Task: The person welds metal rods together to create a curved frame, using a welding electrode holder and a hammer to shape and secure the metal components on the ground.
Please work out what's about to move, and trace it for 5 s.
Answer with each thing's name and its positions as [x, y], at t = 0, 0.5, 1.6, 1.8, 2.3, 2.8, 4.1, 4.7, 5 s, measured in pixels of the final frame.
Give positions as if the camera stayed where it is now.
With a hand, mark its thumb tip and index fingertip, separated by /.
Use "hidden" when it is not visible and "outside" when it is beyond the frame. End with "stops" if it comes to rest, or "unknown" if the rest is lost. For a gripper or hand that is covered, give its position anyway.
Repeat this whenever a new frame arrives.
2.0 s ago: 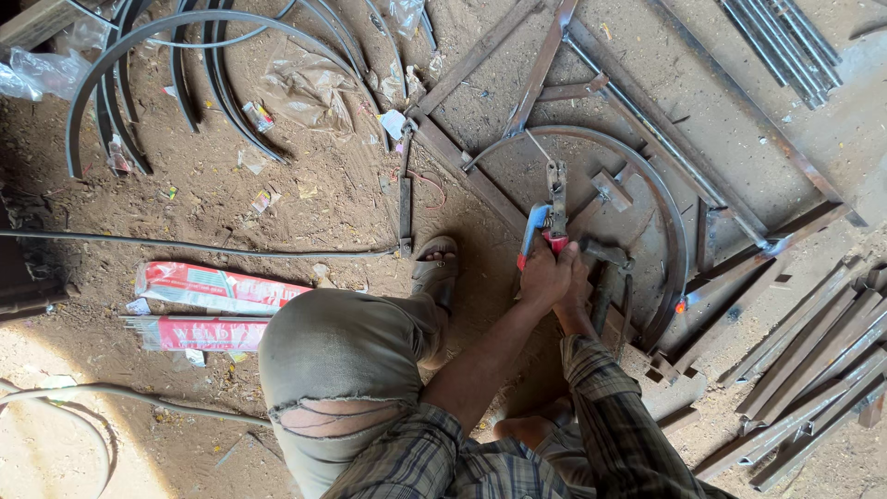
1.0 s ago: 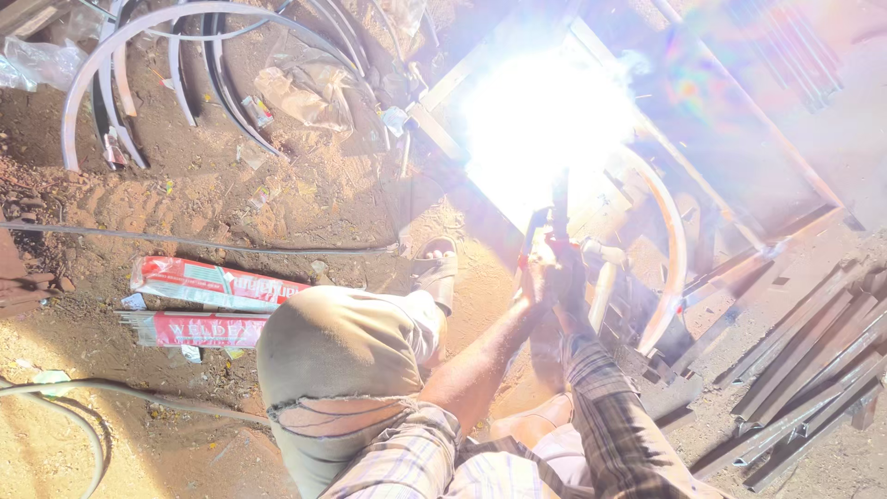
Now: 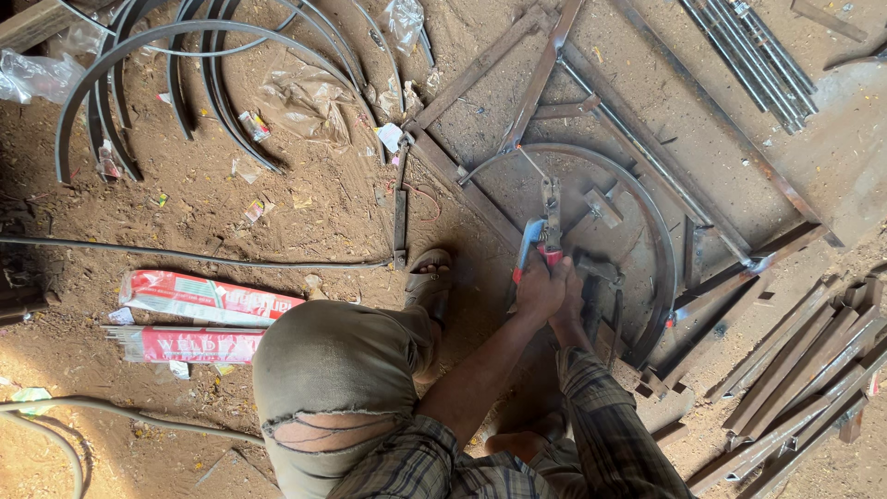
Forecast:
red and blue welding electrode holder: [552, 245] [550, 246] [551, 253] [551, 254] [546, 250] [548, 251] [547, 252] [558, 250] [524, 253]
left hand: [567, 261]/[540, 256] [565, 261]/[544, 253] [561, 264]/[539, 251] [563, 262]/[538, 247] [563, 262]/[541, 257] [563, 263]/[541, 257] [563, 266]/[543, 262] [574, 267]/[535, 254] [539, 255]/[537, 261]
right hand: [553, 265]/[551, 261] [573, 263]/[558, 259] [556, 268]/[547, 262] [559, 269]/[548, 265] [550, 268]/[546, 264] [549, 269]/[545, 268] [554, 270]/[548, 264] [570, 269]/[552, 257] [546, 269]/[551, 261]

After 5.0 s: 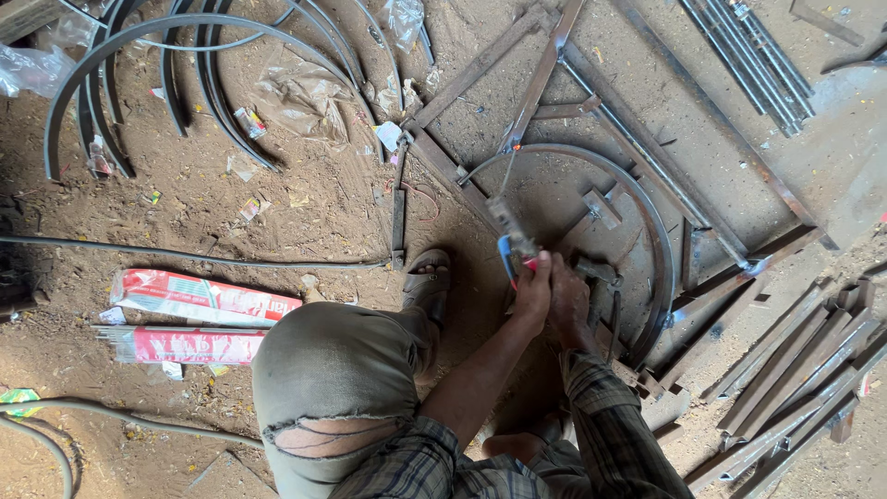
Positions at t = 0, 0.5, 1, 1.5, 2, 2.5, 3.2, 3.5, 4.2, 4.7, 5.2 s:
red and blue welding electrode holder: [527, 254] [560, 246] [555, 249] [552, 250] [552, 253] [549, 255] [550, 257] [550, 261] stops
left hand: [542, 255]/[539, 261] [576, 260]/[552, 254] [571, 262]/[546, 255] [567, 263]/[543, 260] [567, 264]/[543, 258] [563, 262]/[544, 257] [562, 266]/[539, 256] [565, 274]/[547, 260] stops
right hand: [549, 270]/[554, 263] [573, 263]/[559, 259] [570, 262]/[556, 261] [569, 264]/[554, 261] [562, 268]/[556, 261] [561, 273]/[547, 272] [568, 274]/[550, 269] [560, 273]/[550, 269] [570, 282]/[548, 275] [561, 279]/[549, 275] [556, 282]/[547, 276]

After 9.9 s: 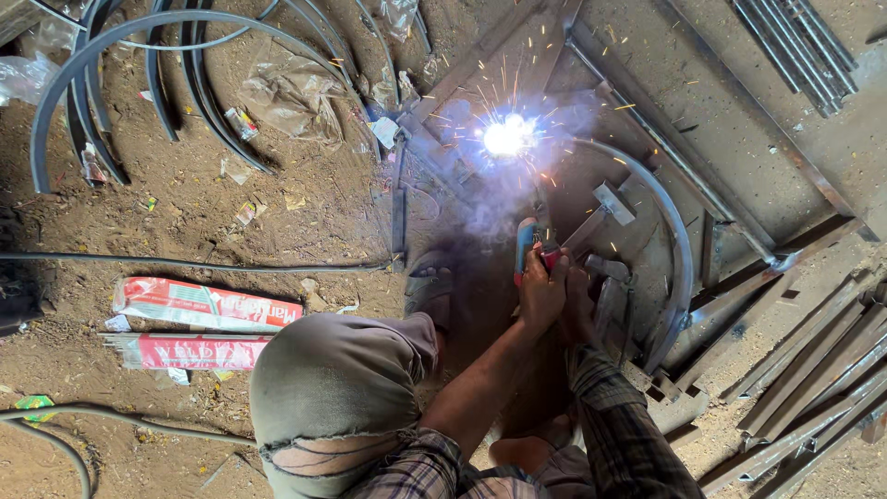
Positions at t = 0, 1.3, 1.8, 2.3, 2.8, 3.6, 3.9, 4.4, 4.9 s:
red and blue welding electrode holder: [547, 248] [843, 427] [768, 467] outside outside stops
metal-handled hammer: [604, 299] [604, 299] [604, 299] [604, 299] [604, 299] [634, 385] [726, 486] [723, 489] [689, 436]
left hand: [563, 259]/[547, 247] [766, 479]/[775, 446] outside [779, 350]/[774, 303] [654, 222]/[652, 188] [614, 187]/[590, 170] [620, 189]/[590, 165] stops
right hand: [572, 265]/[552, 256] [825, 463]/[856, 461] outside outside [593, 411]/[607, 401] [570, 404]/[588, 403] [652, 431]/[684, 458] [664, 432]/[697, 456] [648, 412]/[673, 425]

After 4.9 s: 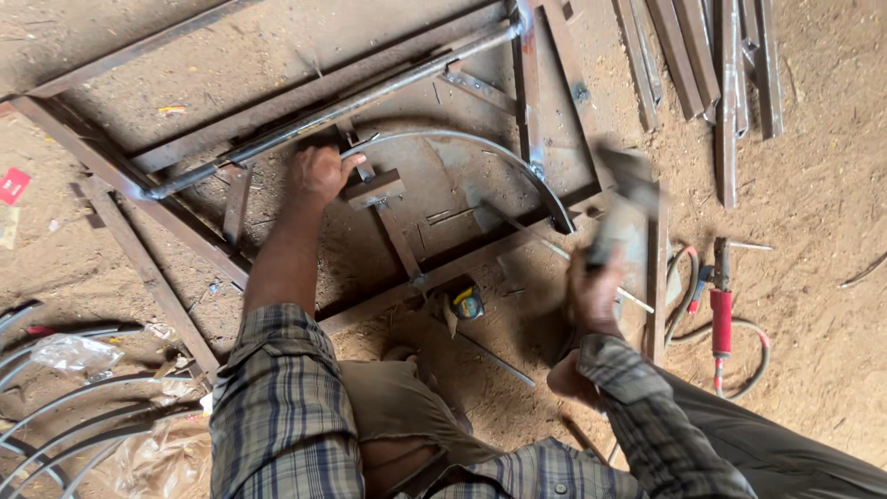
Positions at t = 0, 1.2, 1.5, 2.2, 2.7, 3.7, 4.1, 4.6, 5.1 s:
metal-handled hammer: [615, 222] [565, 210] [557, 200] [438, 163] [446, 173] [588, 100] [574, 84] [579, 93] [528, 173]
left hand: [365, 156]/[334, 165] [369, 147]/[341, 167] [371, 160]/[348, 163] [382, 166]/[363, 172] [384, 171]/[363, 173] [384, 167]/[356, 187] [382, 168]/[352, 184] [383, 166]/[356, 175] [380, 165]/[353, 183]
right hand: [583, 238]/[608, 221] [551, 252]/[568, 246] [544, 246]/[562, 243] [440, 212]/[459, 206] [448, 221]/[466, 212] [558, 159]/[583, 163] [554, 128]/[597, 120] [558, 130]/[604, 120] [519, 218]/[541, 210]

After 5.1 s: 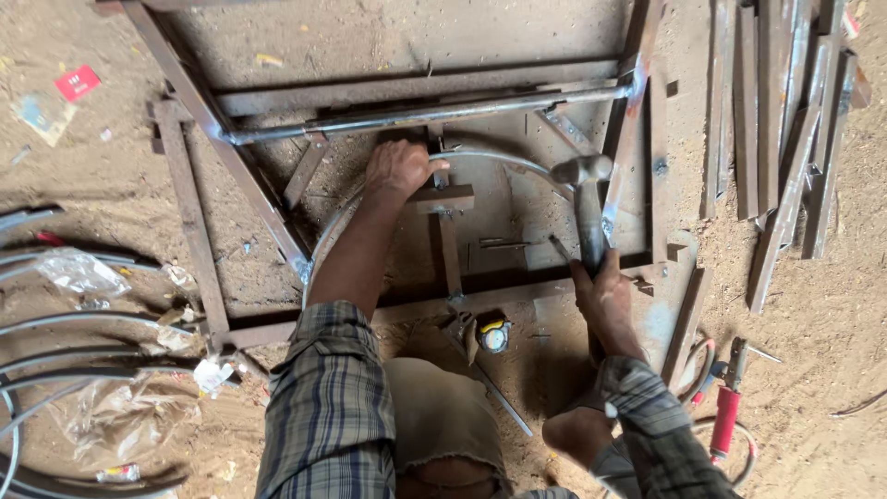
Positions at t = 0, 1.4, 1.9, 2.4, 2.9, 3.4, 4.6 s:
metal-handled hammer: [589, 219] [548, 230] [539, 331] [526, 325] stops
thin straight metal rod: [571, 263] [571, 263] [571, 263] [606, 305] [595, 347] [621, 187] [620, 216]
left hand: [449, 171]/[414, 181] [448, 179]/[420, 173] [445, 167]/[418, 154] [401, 160]/[404, 156] [399, 164]/[404, 155] [406, 160]/[407, 151] [414, 155]/[415, 146]
right hand: [575, 262]/[597, 259] [547, 280]/[570, 275] [562, 370]/[572, 344] [618, 348]/[629, 334] [629, 390]/[640, 386] [698, 225]/[705, 216] [631, 231]/[635, 225]

